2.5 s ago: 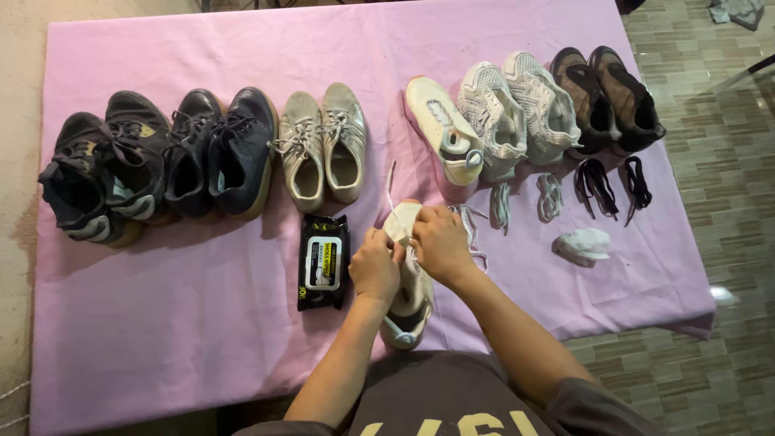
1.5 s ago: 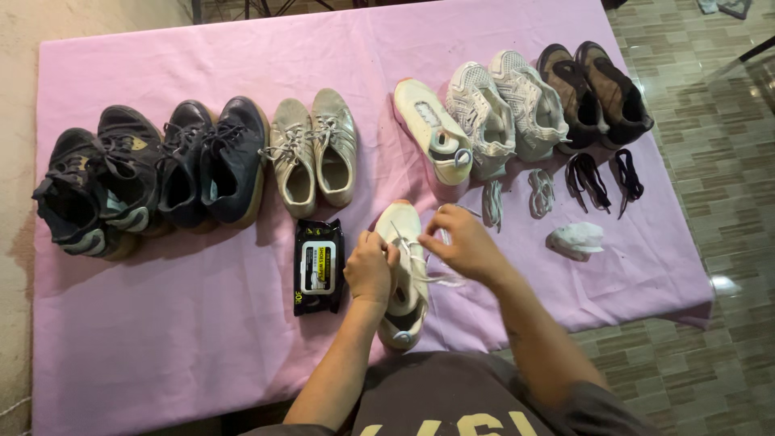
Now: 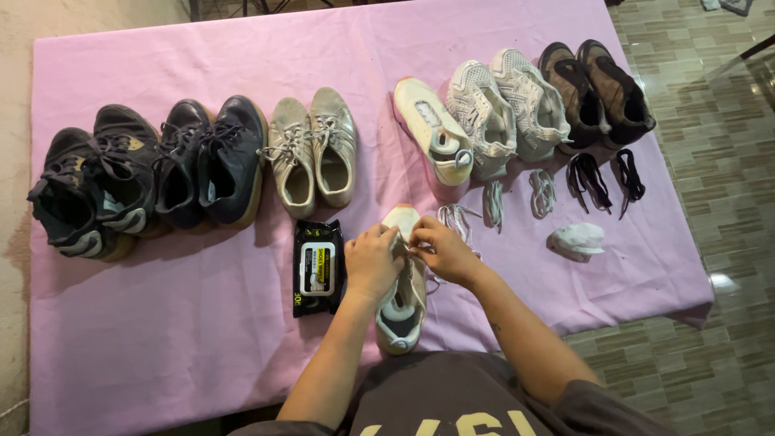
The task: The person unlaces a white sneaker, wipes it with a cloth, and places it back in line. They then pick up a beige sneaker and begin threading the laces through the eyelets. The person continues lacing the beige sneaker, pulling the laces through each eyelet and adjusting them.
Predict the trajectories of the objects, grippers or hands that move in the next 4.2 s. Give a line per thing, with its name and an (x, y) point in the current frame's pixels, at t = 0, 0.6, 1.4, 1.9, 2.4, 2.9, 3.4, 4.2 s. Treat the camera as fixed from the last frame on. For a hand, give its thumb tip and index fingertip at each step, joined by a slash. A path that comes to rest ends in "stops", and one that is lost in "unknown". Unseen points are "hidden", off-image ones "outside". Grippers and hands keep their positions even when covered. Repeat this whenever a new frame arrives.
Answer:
left hand: (402, 261)/(397, 232) (399, 253)/(402, 229) (392, 237)/(392, 236) (397, 236)/(397, 234) (401, 234)/(398, 233) (403, 265)/(381, 253) (392, 257)/(383, 258) (401, 256)/(402, 255)
right hand: (410, 255)/(414, 247) (413, 254)/(413, 248) (413, 249)/(411, 247) (413, 247)/(411, 248) (418, 234)/(418, 234) (405, 236)/(408, 230) (401, 241)/(407, 237) (409, 238)/(411, 233)

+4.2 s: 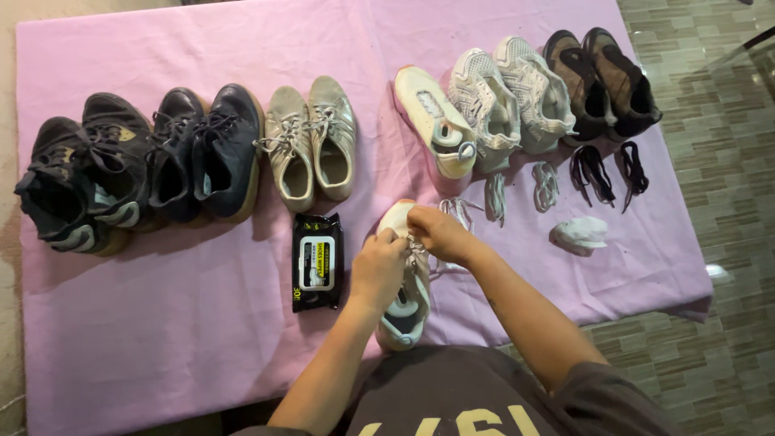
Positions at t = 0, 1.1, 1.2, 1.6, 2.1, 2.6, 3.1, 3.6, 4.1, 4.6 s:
white sneaker with pink sole: (407, 281) (401, 283) (400, 283) (400, 282) (401, 278) (395, 255) (404, 274) stops
white shoelace: (415, 254) (405, 258) (405, 257) (407, 259) (413, 272) (422, 277) (400, 240) (514, 221) (655, 235) (645, 259)
left hand: (404, 253)/(405, 252) (399, 267)/(399, 257) (398, 268)/(399, 260) (397, 271)/(397, 262) (407, 290)/(404, 285) (424, 343)/(422, 332) (419, 275)/(383, 230) (422, 282)/(379, 232) (418, 282)/(377, 233) (429, 288)/(385, 236)
right hand: (412, 235)/(414, 229) (395, 241)/(407, 239) (395, 240)/(407, 239) (407, 235)/(411, 231) (412, 233)/(411, 232) (423, 253)/(423, 249) (429, 238)/(430, 243) (581, 200)/(562, 200) outside/(772, 237) (767, 238)/(726, 243)

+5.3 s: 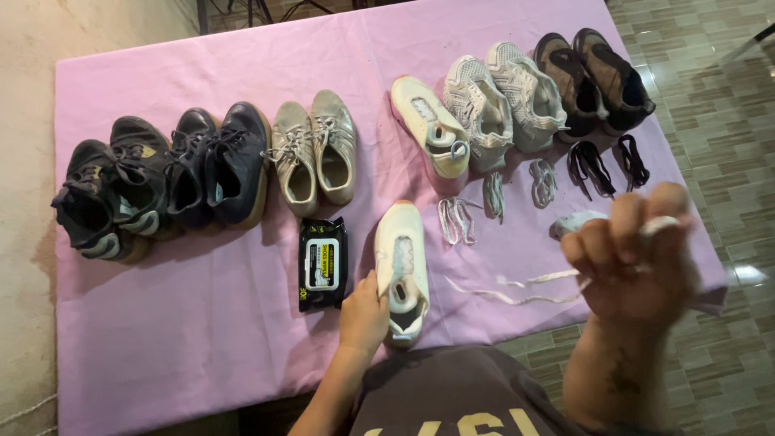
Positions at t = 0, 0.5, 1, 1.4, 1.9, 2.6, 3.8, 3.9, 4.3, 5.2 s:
white sneaker with pink sole: (401, 272) (385, 244) (395, 234) (394, 243) (376, 240) (364, 240) (372, 239) (377, 237) (400, 237) (396, 245)
white shoelace: (545, 283) (411, 278) stops
crumpled white wipe: (574, 223) (574, 223) (560, 225) (428, 206) (390, 256) (373, 233) (378, 268) (397, 216) (410, 187) (406, 180)
left hand: (384, 293)/(371, 271) (367, 258)/(364, 245) (423, 308)/(403, 271) (384, 285)/(371, 284) (392, 297)/(352, 256) (362, 283)/(333, 257) (371, 268)/(331, 244) (385, 270)/(336, 239) (431, 289)/(383, 244) (407, 304)/(390, 267)
right hand: (689, 222)/(654, 235) (501, 246)/(504, 227) (573, 229)/(573, 221) (444, 210)/(440, 201) (407, 272)/(399, 263) (392, 255)/(382, 243) (403, 294)/(390, 287) (416, 229)/(409, 222) (415, 193)/(416, 186) (421, 192)/(421, 185)

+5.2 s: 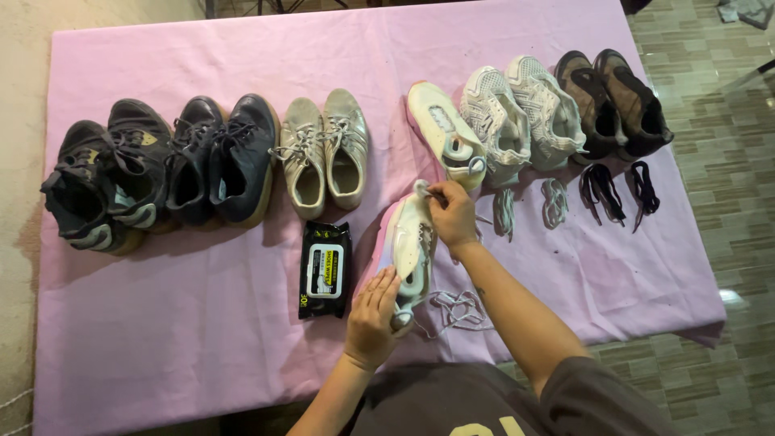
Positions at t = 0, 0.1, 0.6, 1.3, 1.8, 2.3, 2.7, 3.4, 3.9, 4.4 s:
white sneaker with pink sole: (402, 252) (401, 252) (406, 263) (416, 250) (394, 251) (394, 250) (396, 235) (396, 245) (392, 248) (394, 172)
crumpled white wipe: (421, 189) (413, 193) (394, 227) (376, 275) (414, 198) (411, 211) (349, 272) (360, 314) (406, 288) (412, 222)
left hand: (408, 313)/(395, 275) (408, 322)/(397, 281) (425, 319)/(432, 293) (421, 325)/(411, 311) (395, 307)/(358, 267) (394, 303)/(355, 265) (391, 304)/(340, 279) (390, 301)/(330, 273) (401, 296)/(363, 254) (396, 220)/(367, 189)
right hand: (430, 199)/(430, 191) (422, 202)/(422, 194) (408, 238)/(402, 230) (381, 314)/(370, 309) (427, 211)/(416, 196) (426, 217)/(413, 205) (354, 273)/(343, 268) (373, 313)/(360, 305) (405, 293)/(410, 266) (401, 218)/(408, 196)

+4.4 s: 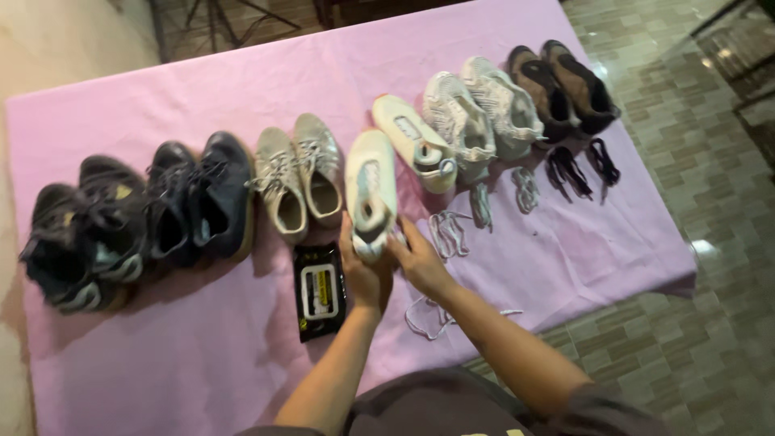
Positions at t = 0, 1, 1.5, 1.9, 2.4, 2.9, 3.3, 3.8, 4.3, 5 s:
white sneaker with pink sole: (371, 191) (365, 155) (375, 157) stops
white shoelace: (434, 317) (434, 317) (434, 317) (447, 301) (445, 306) (399, 289) (407, 301) (427, 305) (408, 286) (404, 302)
crumpled white wipe: (397, 240) (443, 241) (464, 241) (468, 269) (436, 283) (450, 289) (455, 256) (412, 278) (451, 275) (397, 267)
left hand: (381, 240)/(348, 214) (403, 197)/(355, 174) (413, 294)/(408, 286) (423, 293)/(420, 291) (435, 293)/(434, 289) (343, 279)/(341, 282) (371, 279)/(366, 279) (408, 291)/(407, 282) (381, 274)/(375, 274) (384, 260)/(387, 260)
right hand: (386, 238)/(389, 214) (413, 190)/(433, 163) (464, 246)/(464, 234) (467, 278)/(469, 266) (431, 293)/(428, 291) (454, 291)/(453, 291) (465, 259)/(451, 260) (406, 286)/(404, 283) (445, 273)/(444, 281) (391, 272)/(383, 269)

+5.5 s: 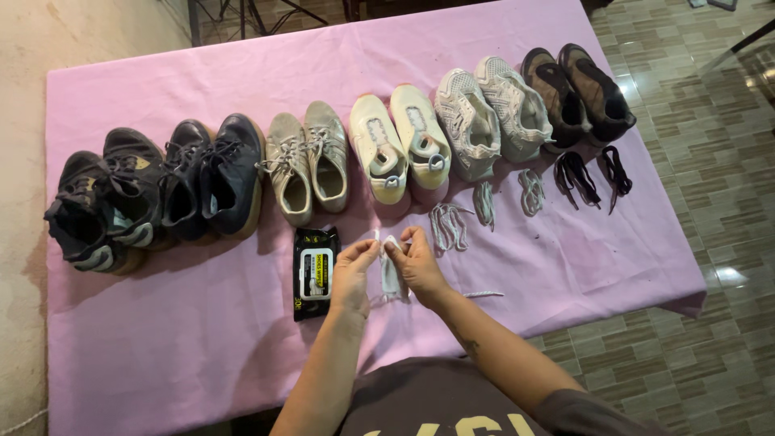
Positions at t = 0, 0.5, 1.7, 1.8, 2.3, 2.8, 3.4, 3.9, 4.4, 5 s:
white shoelace: (380, 291) (377, 284) (373, 251) (373, 252) (386, 256) (374, 248) (369, 239) (343, 236) (353, 250) (378, 225)
crumpled white wipe: (390, 266) (381, 280) (430, 263) (427, 266) (426, 270) (434, 257) (473, 239) (477, 223) (374, 257) (420, 244)
left hand: (376, 246)/(377, 244) (375, 239)/(376, 239) (268, 255)/(248, 258) (297, 257)/(267, 249) (368, 261)/(368, 266) (347, 245)/(340, 226) (299, 247)/(306, 255) (326, 246)/(327, 251) (369, 262)/(369, 255) (329, 208)/(336, 224)
right hand: (389, 241)/(394, 240) (377, 270)/(366, 252) (423, 256)/(427, 256) (417, 256)/(422, 254) (418, 262)/(422, 256) (425, 246)/(428, 246) (465, 226)/(461, 232) (479, 211)/(474, 213) (367, 258)/(369, 253) (415, 242)/(421, 245)

